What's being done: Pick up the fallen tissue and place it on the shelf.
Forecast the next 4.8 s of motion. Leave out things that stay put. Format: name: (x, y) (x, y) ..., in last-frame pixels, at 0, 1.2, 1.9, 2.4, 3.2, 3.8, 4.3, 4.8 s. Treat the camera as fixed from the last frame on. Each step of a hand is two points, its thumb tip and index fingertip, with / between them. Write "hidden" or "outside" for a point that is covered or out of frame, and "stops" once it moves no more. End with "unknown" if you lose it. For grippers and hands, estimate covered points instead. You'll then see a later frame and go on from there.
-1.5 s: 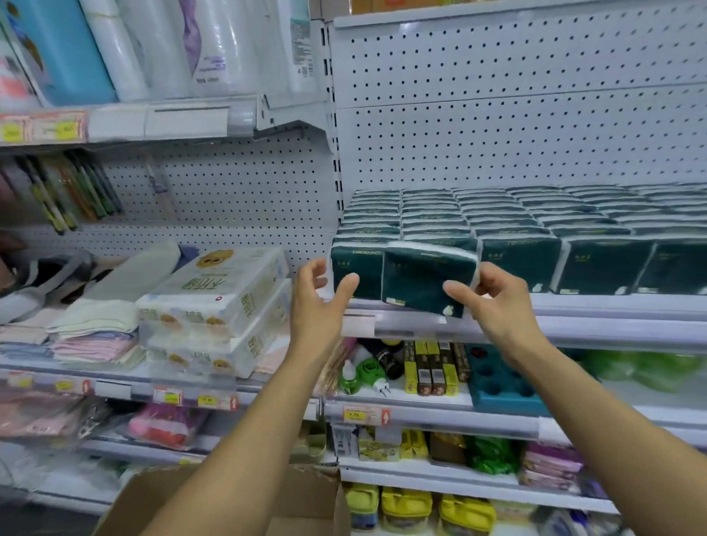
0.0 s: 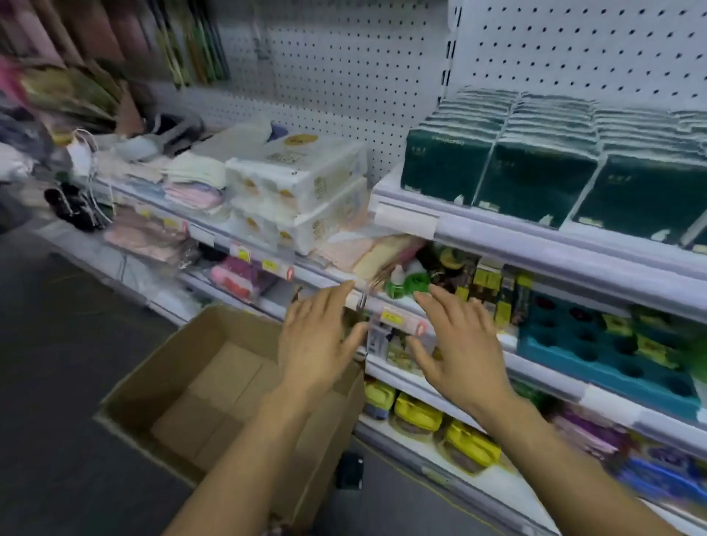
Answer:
dark green tissue pack: (350, 471) (350, 471) (347, 483) (341, 506) outside outside outside outside
left hand: (365, 319)/(347, 285) outside outside/(315, 523) outside outside outside outside outside
right hand: (412, 332)/(418, 297) (373, 518)/(366, 489) (351, 487)/(351, 462) (341, 514)/(348, 492) outside outside outside outside

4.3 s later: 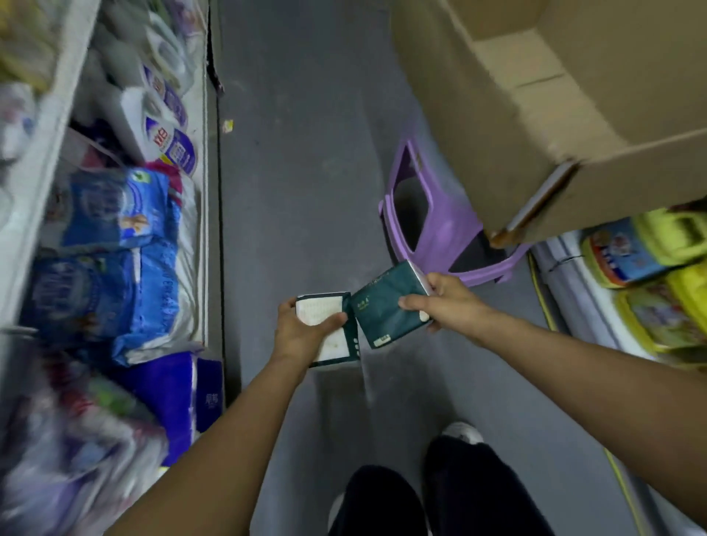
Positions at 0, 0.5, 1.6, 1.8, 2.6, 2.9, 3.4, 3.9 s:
dark green tissue pack: (390, 304) outside hidden hidden hidden hidden hidden hidden
dark green tissue pack: (327, 328) (595, 2) hidden hidden hidden hidden hidden hidden
left hand: (346, 316)/(307, 302) (651, 21)/outside unknown
right hand: (398, 301)/(407, 292) outside unknown

